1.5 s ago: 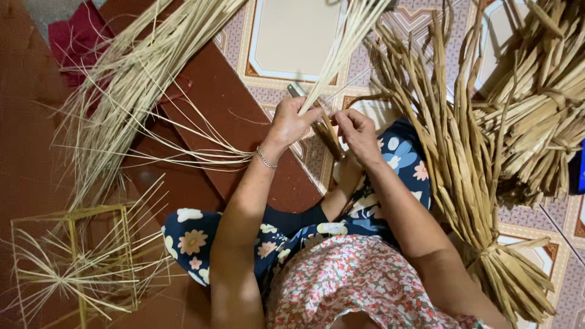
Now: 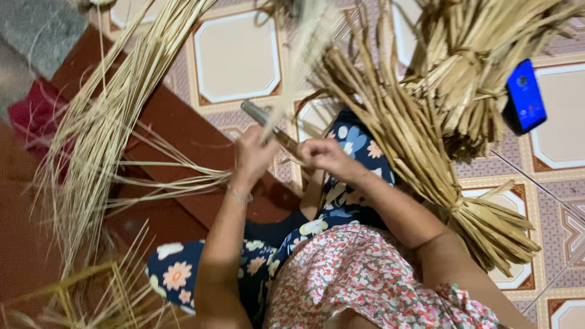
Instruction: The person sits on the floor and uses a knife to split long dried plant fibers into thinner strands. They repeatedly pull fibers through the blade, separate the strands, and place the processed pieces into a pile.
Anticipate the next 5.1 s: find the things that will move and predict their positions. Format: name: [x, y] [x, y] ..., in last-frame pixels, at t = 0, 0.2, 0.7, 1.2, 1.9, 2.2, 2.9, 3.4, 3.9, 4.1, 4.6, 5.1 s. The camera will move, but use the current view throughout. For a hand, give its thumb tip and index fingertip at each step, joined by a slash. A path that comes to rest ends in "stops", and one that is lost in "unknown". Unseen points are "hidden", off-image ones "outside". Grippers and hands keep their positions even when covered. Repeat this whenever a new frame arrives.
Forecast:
small bunch of thin pale fiber strands: [239, 169] [226, 181] [249, 174] [255, 178] [255, 180] [248, 183] [181, 203] [190, 193] [183, 198] [184, 197] [187, 197] [201, 192]
straight bundle of pale fiber strips: hidden hidden hidden hidden hidden hidden hidden hidden [75, 131] [43, 128] [92, 141] [103, 127]
left hand: [270, 138]/[268, 138] [261, 133]/[261, 131] [283, 131]/[284, 123] [297, 140]/[301, 140] [302, 139]/[305, 130] [305, 146]/[300, 132] [127, 210]/[117, 226] [144, 163]/[132, 152] [96, 129]/[79, 123] [58, 117]/[51, 117] [149, 92]/[144, 86] [149, 59]/[146, 37]
right hand: [311, 163]/[314, 164] [322, 137]/[328, 129] [311, 134]/[309, 135] [311, 137]/[308, 137] [318, 135]/[314, 128] [322, 127]/[319, 128] [301, 108]/[300, 113] [254, 114]/[257, 119] [245, 122]/[251, 128] [247, 124]/[251, 130] [244, 124]/[247, 129] [247, 132]/[248, 135]

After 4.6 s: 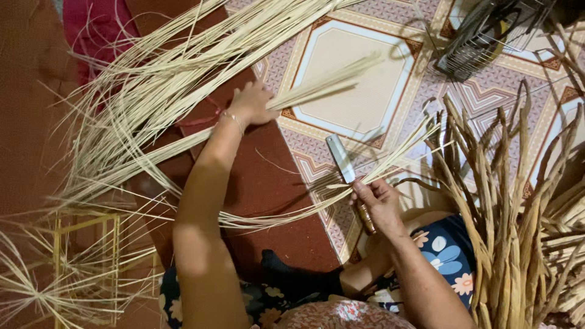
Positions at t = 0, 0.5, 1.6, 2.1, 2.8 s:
small bunch of thin pale fiber strands: [265, 222] [282, 225] [292, 220] [287, 222] [270, 224]
straight bundle of pale fiber strips: [215, 131] [231, 122] stops
slim tied bundle of pale fiber strips: hidden hidden [270, 47] [265, 55] [251, 66]
left hand: [277, 101]/[273, 91] [290, 69]/[299, 48] [311, 35]/[306, 27] [297, 21]/[286, 15] [249, 24]/[243, 16]

